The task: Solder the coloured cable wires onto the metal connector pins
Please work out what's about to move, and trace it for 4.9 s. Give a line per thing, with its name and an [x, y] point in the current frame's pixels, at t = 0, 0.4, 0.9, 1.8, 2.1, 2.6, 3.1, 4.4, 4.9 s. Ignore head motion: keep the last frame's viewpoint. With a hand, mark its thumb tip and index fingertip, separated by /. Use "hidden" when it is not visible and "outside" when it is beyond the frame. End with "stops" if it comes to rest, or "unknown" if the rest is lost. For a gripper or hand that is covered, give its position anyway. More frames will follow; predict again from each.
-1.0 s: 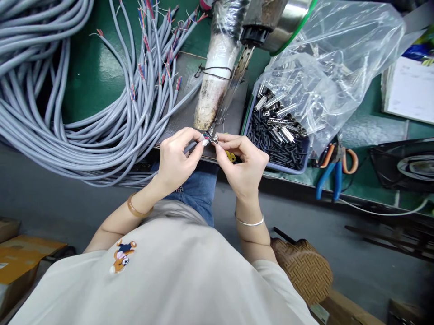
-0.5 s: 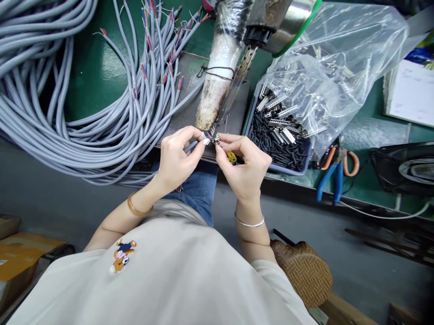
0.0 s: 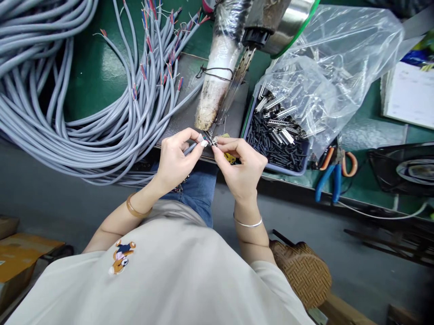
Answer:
grey cable with metal connector: [206, 139] [207, 138] [207, 140] [206, 151] [206, 147] [212, 139] [213, 137] [161, 179] hidden
thin solder wire: hidden hidden hidden [236, 123] [233, 115] [238, 109] [237, 110] [275, 164] [259, 164]
left hand: [243, 143]/[238, 148] [240, 141]/[241, 146] [240, 145]/[242, 150] [237, 155]/[244, 156] [239, 150]/[242, 152] [241, 142]/[247, 144] [242, 141]/[248, 144] [187, 173]/[186, 166] [108, 125]/[89, 102]
right hand: [252, 148]/[253, 154] [251, 144]/[252, 149] [255, 149]/[254, 154] [272, 159]/[272, 155] [257, 157]/[257, 156] [254, 148]/[254, 151] [255, 148]/[255, 152] [323, 235]/[298, 211] [312, 216]/[291, 198]

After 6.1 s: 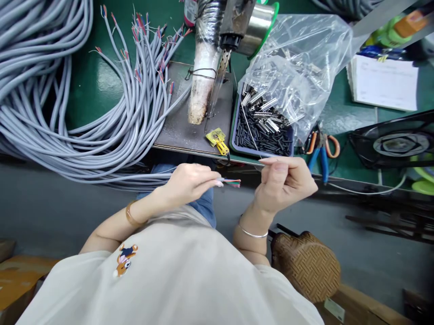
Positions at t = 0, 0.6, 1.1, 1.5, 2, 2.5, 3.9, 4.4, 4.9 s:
grey cable with coloured wires: [224, 181] [199, 156] [197, 155] [196, 158] [197, 157] [199, 158] [200, 159] [193, 162] [196, 163]
thin solder wire: [249, 129] [225, 114] [228, 119] [225, 119] [224, 118] [222, 117] [225, 113] stops
left hand: [260, 182]/[255, 182] [241, 159]/[232, 160] [238, 158]/[233, 155] [233, 158]/[232, 153] [237, 159]/[237, 160] [242, 165]/[238, 159] [241, 162]/[236, 161] [233, 160]/[231, 166] [236, 162]/[235, 167]
right hand: [311, 160]/[294, 161] [248, 153]/[246, 155] [252, 156]/[250, 161] [254, 156]/[251, 161] [250, 157]/[247, 160] [242, 156]/[240, 161] [245, 157]/[241, 160] [239, 157]/[237, 158] [239, 157]/[241, 159]

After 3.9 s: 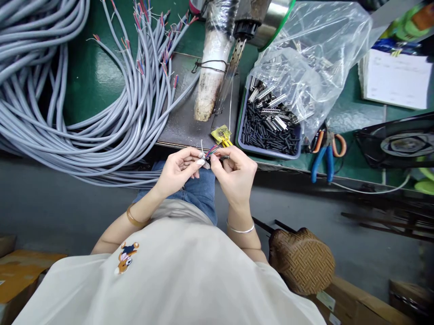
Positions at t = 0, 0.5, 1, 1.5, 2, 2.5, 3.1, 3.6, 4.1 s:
left hand: [247, 161]/[241, 159] [239, 159]/[236, 165] [242, 161]/[240, 165] [245, 163]/[240, 161] [244, 166]/[243, 165] [244, 166]/[245, 166] [243, 166]/[243, 166] [246, 168]/[244, 168] [245, 163]/[239, 164]

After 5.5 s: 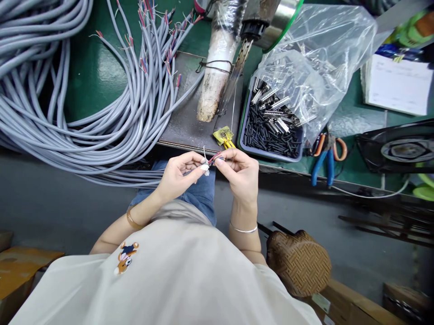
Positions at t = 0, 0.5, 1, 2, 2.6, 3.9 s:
grey cable with coloured wires: [205, 163] [208, 168] [206, 162] [201, 168] [204, 170] [166, 174]
thin solder wire: [235, 113] [235, 113] [238, 113] [235, 118] [235, 118] [227, 123]
left hand: [247, 167]/[244, 167] [248, 174]/[246, 173] [250, 163]/[247, 163] [256, 172]/[242, 173] [255, 171]/[245, 175] [206, 173]/[202, 175]
right hand: [250, 158]/[252, 161] [252, 162]/[253, 164] [249, 159]/[250, 163] [244, 174]/[235, 163] [252, 162]/[254, 176] [281, 159]/[286, 154]

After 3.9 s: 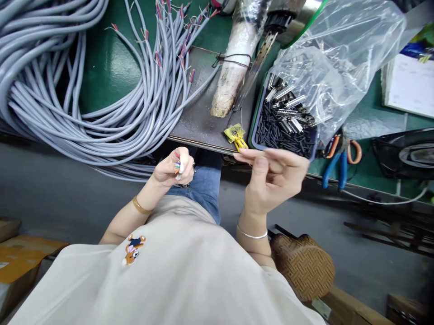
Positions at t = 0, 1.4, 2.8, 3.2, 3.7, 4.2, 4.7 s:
grey cable with coloured wires: [178, 166] [206, 152] [218, 145] [221, 142] [223, 138] stops
metal pin connector: hidden [275, 124] [238, 140] [233, 141] [236, 138] stops
thin solder wire: [241, 117] hidden [248, 109] [256, 111] stops
left hand: [219, 167]/[212, 170] [253, 148]/[241, 152] [265, 144]/[254, 150] [264, 139]/[258, 144] [263, 135]/[258, 142] stops
right hand: [296, 155]/[302, 151] [316, 125]/[318, 128] [281, 150]/[279, 150] [268, 150]/[270, 153] [270, 147]/[272, 150] [270, 144]/[272, 144] [270, 143]/[272, 147]

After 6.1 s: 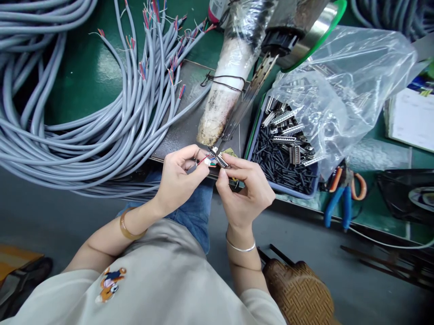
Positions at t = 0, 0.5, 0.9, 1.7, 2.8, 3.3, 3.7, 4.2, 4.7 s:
metal pin connector: [219, 158] [218, 159] [218, 160] [219, 158] [220, 159] [218, 164] [215, 170] [215, 160] [218, 158]
thin solder wire: [239, 137] [238, 140] [238, 138] [237, 139] [237, 139] [238, 140] [263, 143] [245, 131] [244, 137]
left hand: [251, 161]/[245, 168] [249, 162]/[246, 168] [250, 164]/[246, 172] [250, 162]/[246, 168] [249, 161]/[245, 169] [251, 171]/[244, 177] [251, 175]/[241, 179] [249, 168]/[245, 172] [248, 163]/[245, 168]
right hand: [257, 169]/[258, 174] [256, 171]/[257, 177] [259, 170]/[259, 175] [256, 167]/[258, 174] [255, 169]/[256, 176] [259, 171]/[259, 179] [330, 206]/[384, 218] [257, 176]/[257, 182] [257, 171]/[257, 178]

